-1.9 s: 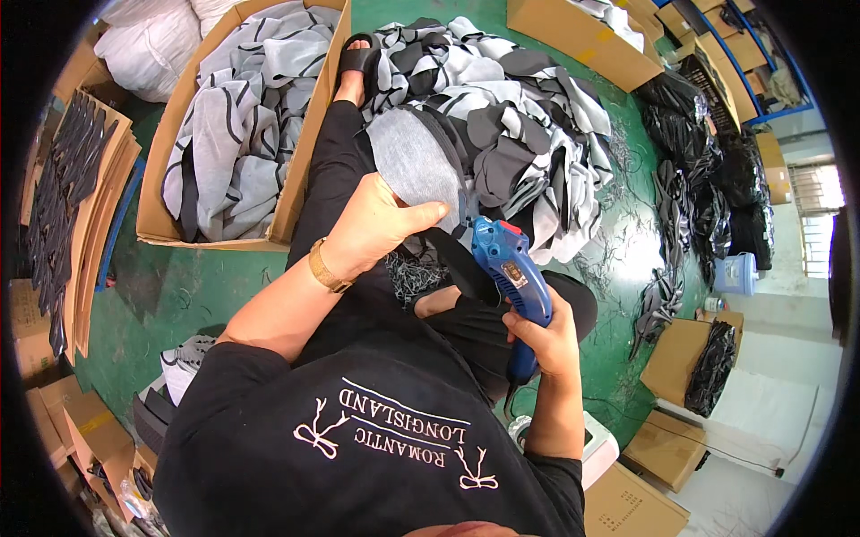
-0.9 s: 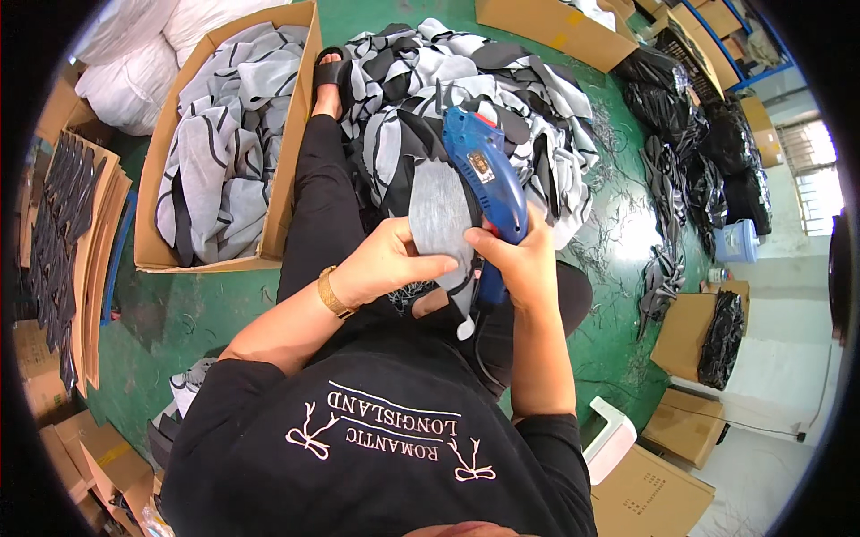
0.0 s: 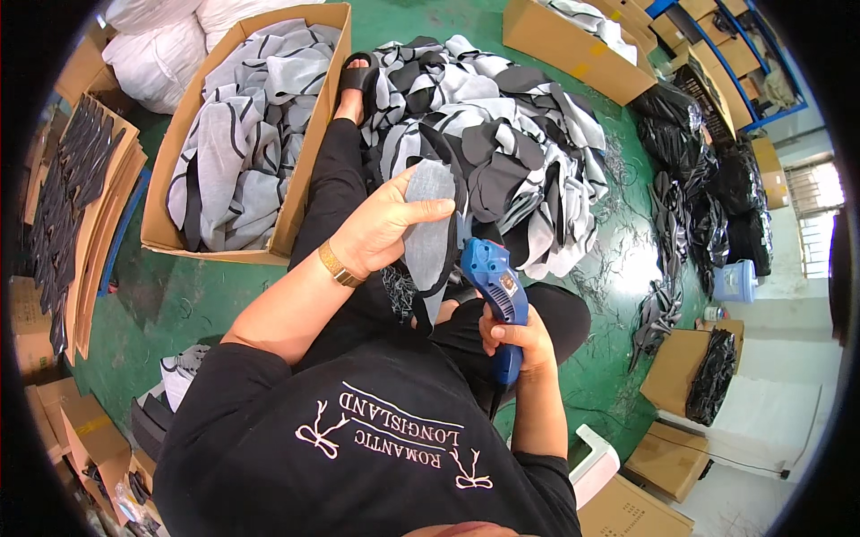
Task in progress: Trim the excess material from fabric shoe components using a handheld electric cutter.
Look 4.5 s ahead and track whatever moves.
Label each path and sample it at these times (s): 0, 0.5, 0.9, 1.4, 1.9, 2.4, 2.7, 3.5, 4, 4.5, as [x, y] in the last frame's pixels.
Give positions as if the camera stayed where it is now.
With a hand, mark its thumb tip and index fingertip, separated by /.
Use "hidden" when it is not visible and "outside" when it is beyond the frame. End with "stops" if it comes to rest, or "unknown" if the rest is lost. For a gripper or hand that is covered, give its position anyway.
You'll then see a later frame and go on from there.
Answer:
blue electric cutter: [500, 291] [503, 276] [530, 269] [508, 283] [511, 288] [512, 271] [502, 232] [464, 277] [517, 258] [525, 263]
grey and black fabric shoe piece: [431, 235] [444, 243] [441, 227] [440, 231] [434, 235] [436, 251] [465, 241] [434, 249] [449, 243] [428, 221]
left hand: [449, 204]/[454, 179] [463, 229]/[471, 198] [447, 198]/[455, 192] [447, 217]/[450, 196] [441, 234]/[447, 218] [436, 262]/[437, 253] [466, 276]/[463, 276] [434, 213]/[450, 228] [410, 186]/[450, 200] [439, 212]/[448, 206]
right hand: [497, 332]/[489, 316] [500, 318]/[489, 305] [512, 309]/[516, 291] [499, 324]/[508, 304] [504, 328]/[509, 305] [504, 315]/[507, 294] [485, 277]/[501, 258] [477, 319]/[484, 286] [508, 304]/[518, 275] [508, 303]/[518, 282]

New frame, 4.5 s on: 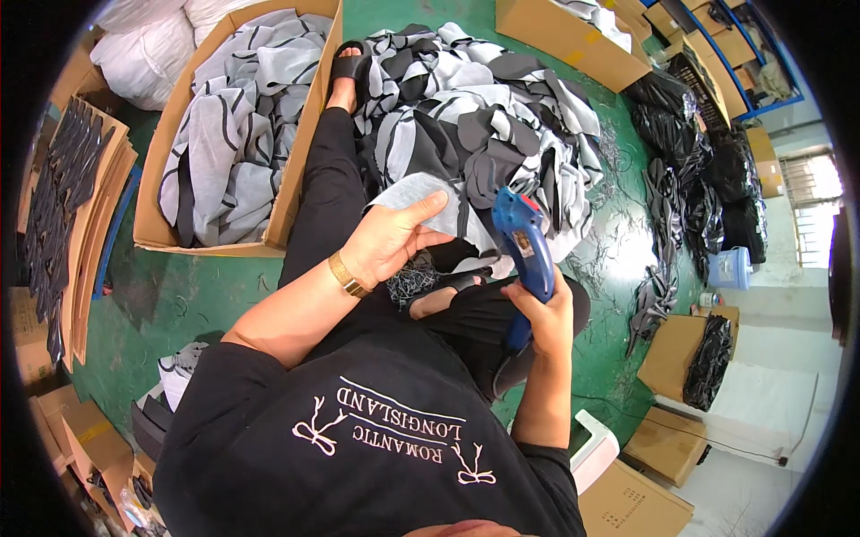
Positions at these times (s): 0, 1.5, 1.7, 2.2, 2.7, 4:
blue electric cutter: [525, 248] [515, 280] [530, 248] [482, 204] [517, 272] [513, 212]
grey and black fabric shoe piece: [427, 208] [426, 213] [436, 222] [441, 229] [437, 233] [458, 232]
left hand: [439, 198]/[447, 192] [436, 241]/[447, 217] [442, 249]/[456, 225] [458, 219]/[466, 207] [442, 218]/[457, 201] [461, 266]/[476, 248]
right hand: [509, 289]/[518, 267] [508, 326]/[510, 304] [514, 291]/[517, 271] [470, 253]/[483, 231] [512, 308]/[506, 296] [492, 259]/[505, 242]

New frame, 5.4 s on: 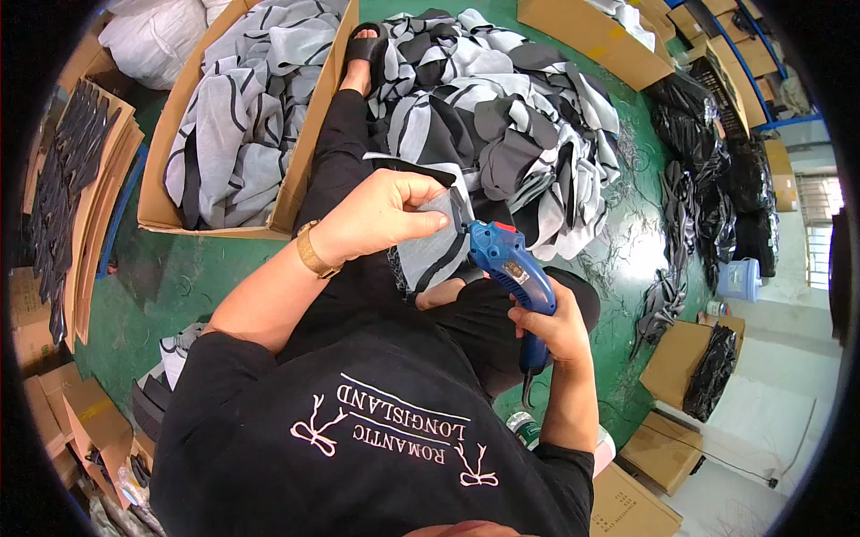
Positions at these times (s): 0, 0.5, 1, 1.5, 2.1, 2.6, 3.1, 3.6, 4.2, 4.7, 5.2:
blue electric cutter: [516, 273] [533, 240] [572, 223] [563, 220] [553, 216] [550, 214] [497, 186] [483, 196] [512, 210] [492, 259] [496, 255]
grey and black fabric shoe piece: [433, 235] [441, 236] [248, 111] [239, 151] hidden hidden hidden hidden hidden hidden hidden
grey and black fabric shoe piece: hidden hidden [409, 135] [409, 135] [405, 124] [410, 144] [447, 208] [431, 186] [412, 175] [399, 158] [400, 158]
left hand: [443, 221]/[441, 218] [442, 223]/[446, 218] [185, 131]/[190, 122] [400, 144]/[406, 147] [448, 111]/[436, 126] [416, 146]/[411, 154] [436, 187]/[435, 192] [405, 171]/[437, 158] [418, 176]/[422, 163] [420, 168]/[421, 153] [428, 188]/[430, 170]
right hand: [512, 313]/[514, 289] [519, 285]/[518, 265] [557, 250]/[553, 239] [554, 242]/[548, 235] [545, 237]/[538, 233] [542, 235]/[536, 231] [486, 223]/[493, 205] [457, 240]/[478, 220] [496, 256]/[504, 236] [480, 301]/[490, 278] [484, 299]/[493, 277]

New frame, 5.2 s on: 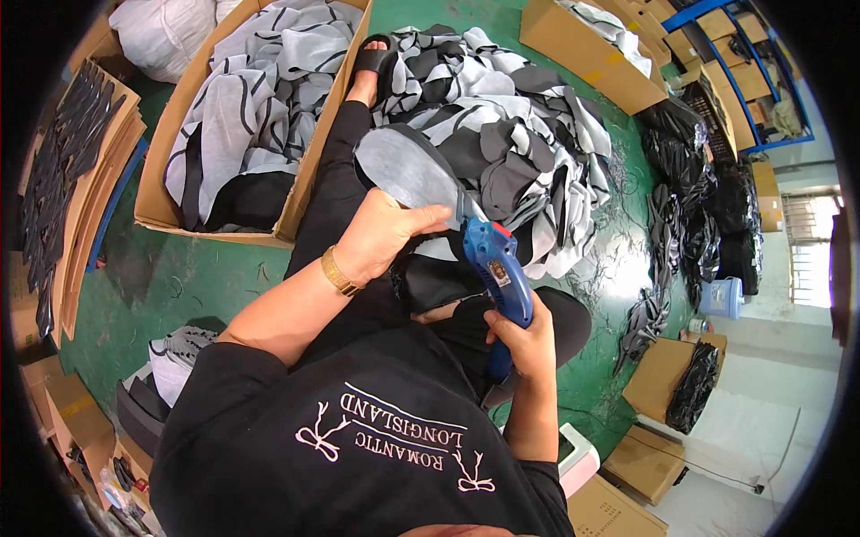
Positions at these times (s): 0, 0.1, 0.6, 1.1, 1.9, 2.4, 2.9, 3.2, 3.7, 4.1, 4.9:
blue electric cutter: [501, 275] [512, 268] [507, 275] [511, 278] [503, 205] [513, 273] [508, 271] [525, 251] [515, 274] [513, 277] [520, 281]
grey and black fabric shoe piece: [417, 177] [418, 183] [419, 179] [425, 193] [452, 246] [446, 214] [453, 222] [457, 225] [450, 218] [450, 223] [444, 233]
left hand: [444, 209]/[445, 191] [445, 211]/[446, 195] [441, 210]/[444, 190] [441, 230]/[445, 204] [472, 205]/[480, 194] [463, 181]/[470, 157] [473, 203]/[481, 165] [473, 200]/[482, 172] [457, 182]/[463, 172] [461, 195]/[464, 175] [458, 233]/[462, 213]
right hand: [489, 316]/[496, 296] [496, 311]/[503, 290] [499, 319]/[505, 296] [500, 320]/[506, 297] [479, 258]/[495, 238] [507, 317]/[503, 301] [499, 317]/[491, 300] [512, 296]/[506, 278] [504, 315]/[513, 289] [501, 318]/[510, 296] [511, 324]/[517, 299]

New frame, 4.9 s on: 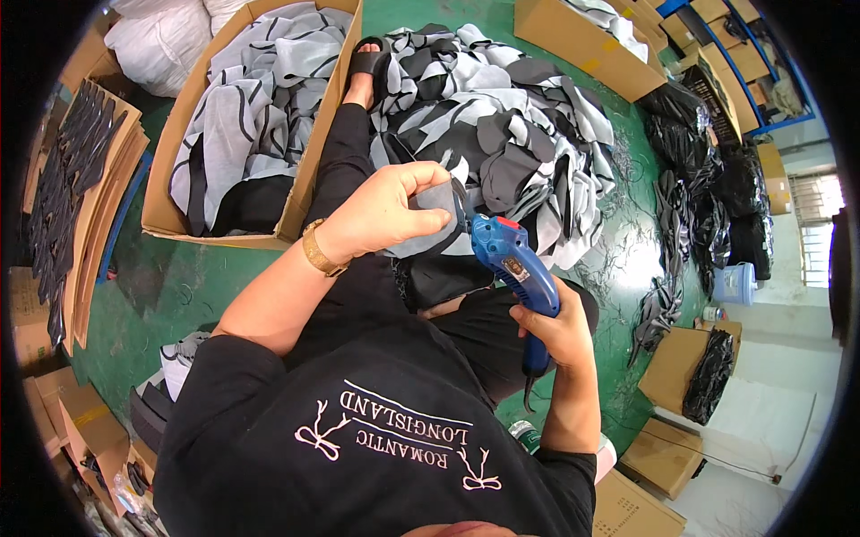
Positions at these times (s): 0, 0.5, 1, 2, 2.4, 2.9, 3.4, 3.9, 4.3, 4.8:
blue electric cutter: [519, 268] [537, 225] [504, 211] [537, 253] [531, 268] [549, 260] [519, 263] [515, 258] [517, 254] [529, 265]
grey and black fabric shoe piece: [435, 222] [446, 239] [461, 257] [439, 175] [433, 164] [441, 175] [435, 168] [436, 171] [434, 172] [441, 185]
left hand: [449, 220]/[452, 201] [458, 242]/[468, 225] [440, 172]/[460, 198] [440, 148]/[456, 150] [440, 146]/[457, 152] [450, 157]/[463, 157] [463, 180]/[464, 156] [465, 186]/[469, 164] [463, 191]/[465, 168] [450, 204]/[468, 188]
right hand: [511, 312]/[518, 287] [510, 270]/[519, 249] [486, 267]/[498, 234] [526, 290]/[542, 273] [557, 305]/[564, 277] [535, 300]/[554, 274] [506, 304]/[514, 287] [498, 299]/[507, 285] [500, 298]/[508, 282] [518, 311]/[525, 291]

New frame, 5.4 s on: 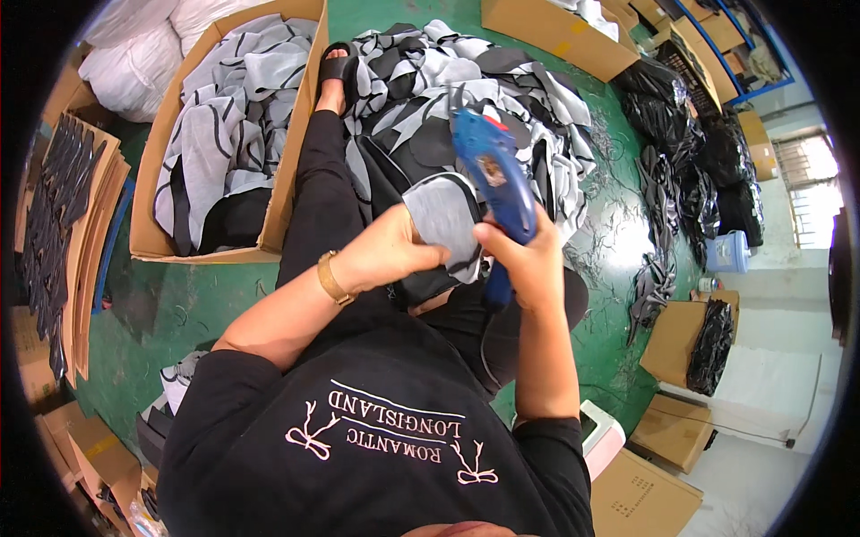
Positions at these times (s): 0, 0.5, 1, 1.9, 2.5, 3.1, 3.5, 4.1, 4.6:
blue electric cutter: [497, 179] [509, 227] [497, 276] [507, 242] [495, 258] [495, 263] [493, 257] [563, 203] [563, 215]
grey and black fabric shoe piece: [445, 222] [427, 207] [429, 203] [415, 225] [418, 218] [422, 233] [417, 240] [224, 128] [269, 138]
left hand: [445, 252]/[469, 214] [443, 194]/[451, 181] [443, 200]/[451, 185] [427, 192]/[438, 187] [427, 195]/[433, 187] [421, 219]/[430, 205] [417, 237]/[433, 221] [177, 148]/[179, 140] [449, 296]/[454, 293]
right hand: [479, 228]/[495, 212] [496, 268]/[494, 256] [494, 317]/[490, 308] [499, 285]/[504, 267] [489, 304]/[493, 283] [493, 308]/[493, 286] [491, 306]/[493, 283] [554, 233]/[545, 222] [558, 237]/[547, 229]

